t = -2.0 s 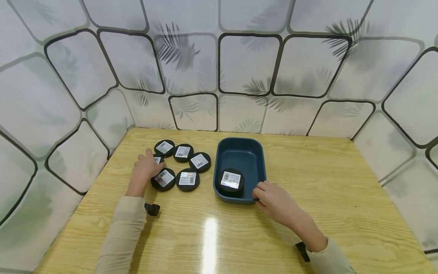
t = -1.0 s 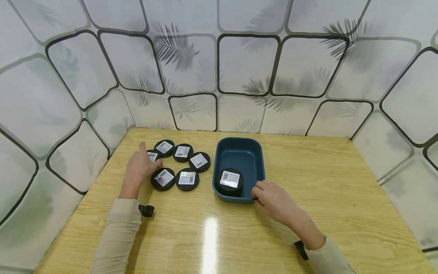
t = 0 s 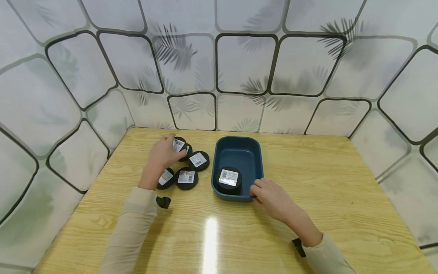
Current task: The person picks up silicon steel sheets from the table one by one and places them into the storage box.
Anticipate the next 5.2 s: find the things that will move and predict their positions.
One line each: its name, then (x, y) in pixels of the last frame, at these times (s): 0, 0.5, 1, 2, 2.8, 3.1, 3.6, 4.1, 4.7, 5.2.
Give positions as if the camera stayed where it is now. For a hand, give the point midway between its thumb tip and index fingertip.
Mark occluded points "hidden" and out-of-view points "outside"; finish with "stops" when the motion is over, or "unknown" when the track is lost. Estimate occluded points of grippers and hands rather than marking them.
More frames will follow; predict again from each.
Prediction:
black round disc with white label: (176, 145) (195, 140) (215, 141) (235, 146) (234, 150) (234, 152) (234, 155) (234, 156) (233, 155) (231, 154)
left hand: (180, 142) (199, 137) (220, 136) (239, 144) (239, 149) (239, 151) stops

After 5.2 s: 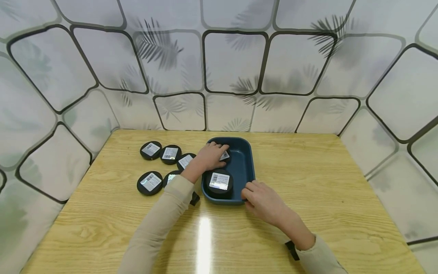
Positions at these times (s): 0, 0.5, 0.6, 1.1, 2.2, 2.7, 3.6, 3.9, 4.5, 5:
left hand: (228, 155) (228, 153) (226, 149) (214, 144) (172, 157) (162, 164) (160, 173) (160, 176) (161, 181) (158, 182)

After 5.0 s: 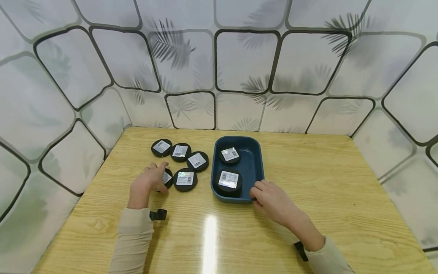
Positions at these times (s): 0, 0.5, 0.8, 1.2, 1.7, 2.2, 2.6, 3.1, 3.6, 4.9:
black round disc with white label: (162, 179) (162, 178) (162, 178) (160, 176) (159, 174) (159, 170) (160, 166) (164, 163) (176, 157) (214, 148)
left hand: (168, 178) (168, 179) (167, 179) (165, 178) (165, 175) (163, 168) (164, 165) (169, 161) (181, 155) (218, 147)

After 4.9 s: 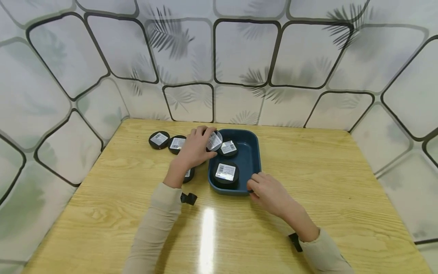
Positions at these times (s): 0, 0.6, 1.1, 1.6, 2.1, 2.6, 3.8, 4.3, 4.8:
black round disc with white label: (211, 141) (224, 141) (227, 144) stops
left hand: (216, 141) (229, 141) (231, 143) unknown

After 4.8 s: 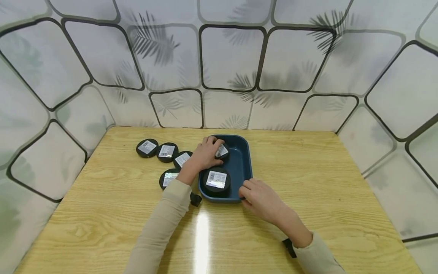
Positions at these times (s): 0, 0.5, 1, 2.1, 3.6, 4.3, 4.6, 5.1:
left hand: (224, 151) (222, 150) (211, 145) (182, 151) (176, 174) (178, 178) stops

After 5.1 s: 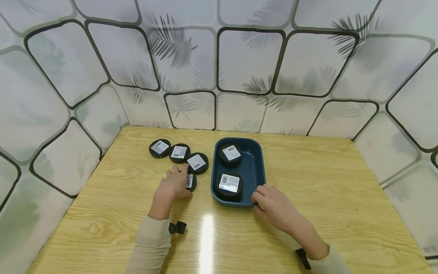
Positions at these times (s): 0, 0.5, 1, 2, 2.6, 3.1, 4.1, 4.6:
black round disc with white label: (185, 181) (185, 181) (185, 181) (185, 180) (187, 178) (187, 175) (191, 160) (201, 153)
left hand: (190, 179) (189, 180) (189, 179) (190, 177) (191, 175) (191, 172) (194, 158) (204, 150)

